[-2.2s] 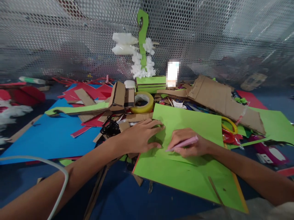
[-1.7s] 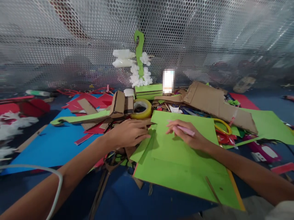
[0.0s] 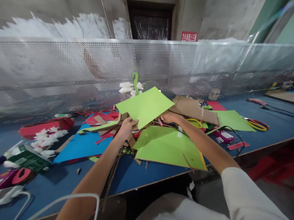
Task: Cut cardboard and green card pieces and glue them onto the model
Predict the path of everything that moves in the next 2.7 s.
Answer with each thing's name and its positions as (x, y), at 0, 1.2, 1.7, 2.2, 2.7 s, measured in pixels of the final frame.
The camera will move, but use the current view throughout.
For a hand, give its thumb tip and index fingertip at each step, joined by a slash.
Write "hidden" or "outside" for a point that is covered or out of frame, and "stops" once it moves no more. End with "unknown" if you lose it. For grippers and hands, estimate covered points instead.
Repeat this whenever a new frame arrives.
light green card sheet: (145, 106) hidden (135, 101) (130, 99) (132, 96)
scissors with orange and yellow handles: (193, 124) (184, 108) (179, 114) (167, 125) (165, 127)
right hand: (163, 119)/(159, 120) (182, 113)/(183, 108) (172, 111)/(171, 117) (160, 125)/(165, 130) (160, 130)/(162, 131)

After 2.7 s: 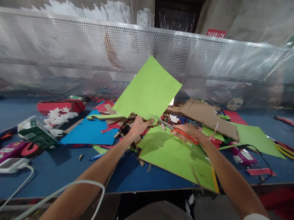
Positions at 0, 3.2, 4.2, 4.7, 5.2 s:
light green card sheet: (148, 90) (146, 99) (144, 112) stops
left hand: (157, 120)/(154, 115) (154, 120)/(151, 120) (156, 122)/(153, 123) (156, 124)/(154, 121) (156, 125)/(153, 124)

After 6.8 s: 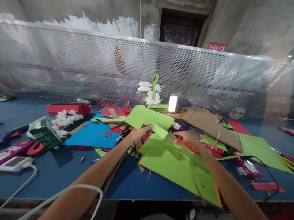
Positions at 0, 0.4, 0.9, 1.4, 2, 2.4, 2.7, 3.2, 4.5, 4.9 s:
light green card sheet: (148, 118) (148, 118) (148, 117) (149, 118) (151, 120) (152, 120) (152, 120) (153, 119) (151, 118) (153, 122)
scissors with orange and yellow handles: (178, 139) (179, 139) (179, 138) (177, 140) (176, 139) (176, 139) (176, 139) (177, 138) (180, 139) (179, 129)
right hand: (170, 141)/(172, 142) (172, 140)/(172, 141) (174, 141)/(171, 140) (173, 142)/(170, 141) (170, 142)/(171, 143) (169, 141)/(170, 143) (169, 141)/(171, 143) (171, 140)/(172, 142) (174, 138)/(172, 141) (172, 132)/(173, 127)

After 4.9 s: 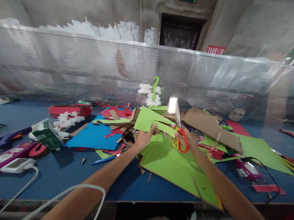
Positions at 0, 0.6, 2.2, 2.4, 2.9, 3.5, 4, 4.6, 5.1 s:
light green card sheet: (155, 124) (162, 130) (156, 116) (155, 117) (155, 117) (155, 116) (154, 116) (152, 116) (151, 117)
scissors with orange and yellow handles: (179, 130) (202, 134) hidden (179, 137) (177, 137) (176, 137) (175, 139) (173, 140) (174, 142)
right hand: (172, 134)/(173, 128) (178, 135)/(178, 130) unknown

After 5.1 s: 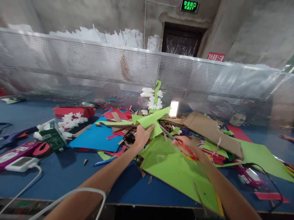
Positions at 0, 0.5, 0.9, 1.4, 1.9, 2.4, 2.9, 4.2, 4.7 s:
light green card sheet: (153, 120) (152, 116) (152, 127) (148, 127) stops
scissors with orange and yellow handles: (177, 142) (190, 156) stops
green card strip: (147, 151) (147, 151) (147, 151) (156, 141) (158, 140) (166, 132) (168, 141) (166, 140) (168, 138)
green card strip: hidden (173, 134) (170, 137) (167, 141) (167, 145) (169, 146) (167, 138) (168, 136) (172, 133)
left hand: (155, 124)/(153, 121) (147, 120)/(142, 112) (142, 121)/(142, 112) (155, 143)/(156, 136) (160, 133)/(157, 127) (167, 138)/(163, 135) (168, 141)/(163, 138) (167, 139)/(168, 132) (169, 143)/(169, 132)
right hand: (170, 142)/(175, 147) (192, 163)/(187, 154) (176, 138)/(168, 137) (173, 138)/(165, 137) (165, 136)/(166, 133) (165, 134)/(168, 133) (168, 131)/(172, 135) (172, 129)/(170, 126) (176, 127)/(175, 124)

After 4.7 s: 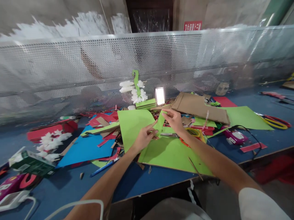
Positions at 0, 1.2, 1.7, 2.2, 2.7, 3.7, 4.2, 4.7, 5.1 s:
light green card sheet: (134, 124) (134, 124) (136, 128) (137, 128) (142, 119) (131, 125) (131, 119) (140, 138) (156, 161)
green card strip: (158, 127) (156, 141) (156, 141) (156, 141) (156, 141) (156, 141) (156, 141) hidden hidden
green card strip: (160, 122) (160, 116) (152, 125) (150, 128) (150, 124) (151, 120) hidden hidden hidden
left hand: (159, 131)/(158, 120) (143, 130)/(142, 131) (130, 130)/(122, 122) (129, 129)/(125, 116) (128, 120)/(131, 113) (148, 121)/(147, 118) (134, 122)/(132, 107) (126, 127)/(133, 115) (149, 133)/(151, 127)
right hand: (162, 114)/(161, 111) (166, 114)/(167, 110) (158, 123)/(158, 123) (159, 128)/(158, 129) (159, 124)/(162, 122) (155, 122)/(159, 119) (164, 137)/(161, 132) (163, 122)/(160, 120) (162, 121)/(160, 110)

